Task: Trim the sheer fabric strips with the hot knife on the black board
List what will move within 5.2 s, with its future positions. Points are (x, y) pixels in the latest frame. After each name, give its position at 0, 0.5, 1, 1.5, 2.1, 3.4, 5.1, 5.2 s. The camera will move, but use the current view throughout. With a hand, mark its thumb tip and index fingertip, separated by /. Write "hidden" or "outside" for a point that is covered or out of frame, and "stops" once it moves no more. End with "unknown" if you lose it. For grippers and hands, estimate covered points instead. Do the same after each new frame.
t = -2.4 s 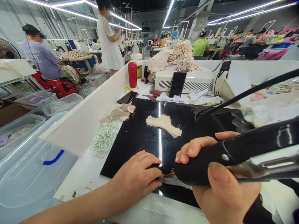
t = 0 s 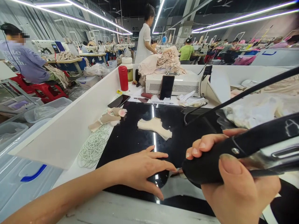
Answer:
black corded hot knife: (245, 156) (253, 161) (246, 158) (248, 167) (252, 175) (261, 166) hidden (275, 174)
sheer curved fabric piece: (179, 185) (179, 185) (179, 185) (176, 187) (174, 183) (169, 177) (181, 181) (180, 181)
left hand: (166, 200)/(178, 174) (167, 204)/(181, 173) (167, 204)/(181, 172) (165, 204)/(181, 172) (162, 200)/(175, 177) (178, 209)/(179, 168) (173, 186)/(179, 187) (174, 190)/(180, 187)
right hand: (215, 147)/(225, 136) (225, 151)/(241, 140) (215, 148)/(227, 137) (218, 160)/(227, 146) (230, 173)/(234, 148) (231, 159)/(239, 144) unknown

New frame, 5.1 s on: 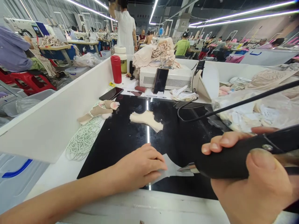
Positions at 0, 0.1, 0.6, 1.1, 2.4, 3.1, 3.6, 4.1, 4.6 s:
black corded hot knife: hidden (248, 157) (248, 165) (251, 161) (266, 159) (275, 154) (279, 150) (277, 126) (265, 117)
left hand: (162, 174)/(168, 175) (162, 178)/(168, 175) (163, 181)/(169, 172) (160, 191)/(169, 177) (164, 200)/(170, 178) (165, 201)/(174, 180) (162, 200)/(173, 180) (160, 160)/(163, 153) (164, 158)/(163, 157)

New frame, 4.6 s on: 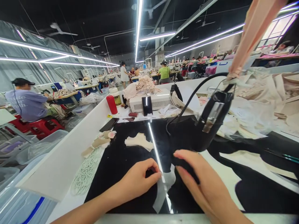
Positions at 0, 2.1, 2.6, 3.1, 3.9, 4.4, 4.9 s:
sheer curved fabric piece: (165, 184) (147, 146) hidden hidden hidden hidden hidden
left hand: (160, 176)/(158, 176) (149, 147)/(152, 143) (161, 156)/(165, 154) (209, 199)/(212, 198) (228, 208)/(223, 190) (228, 210)/(223, 195) (230, 210)/(225, 197)

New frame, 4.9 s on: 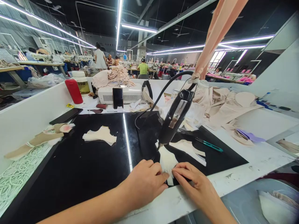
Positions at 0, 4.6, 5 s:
sheer curved fabric strip: (167, 163) (120, 176) (120, 177)
left hand: (168, 187)/(167, 177) (117, 179)/(116, 181) (112, 173)/(115, 179)
right hand: (175, 172)/(170, 175) (131, 176)/(128, 174) (176, 158)/(175, 157)

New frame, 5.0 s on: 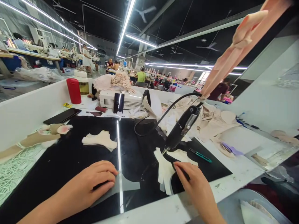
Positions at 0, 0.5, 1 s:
right hand: (174, 167)/(172, 166) (168, 157)/(170, 155) (172, 155)/(174, 155)

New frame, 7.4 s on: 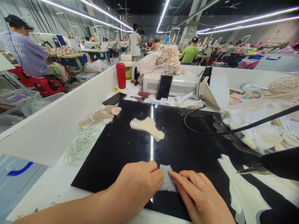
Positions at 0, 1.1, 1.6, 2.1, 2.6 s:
black corded hot knife: (283, 164) (283, 164) (283, 164) outside (265, 143)
sheer curved fabric strip: (167, 181) (168, 179) (177, 190) stops
sheer curved fabric strip: (166, 175) (167, 175) (176, 187) stops
left hand: (158, 177)/(155, 184) (176, 194)/(167, 181) (177, 203)/(167, 188) stops

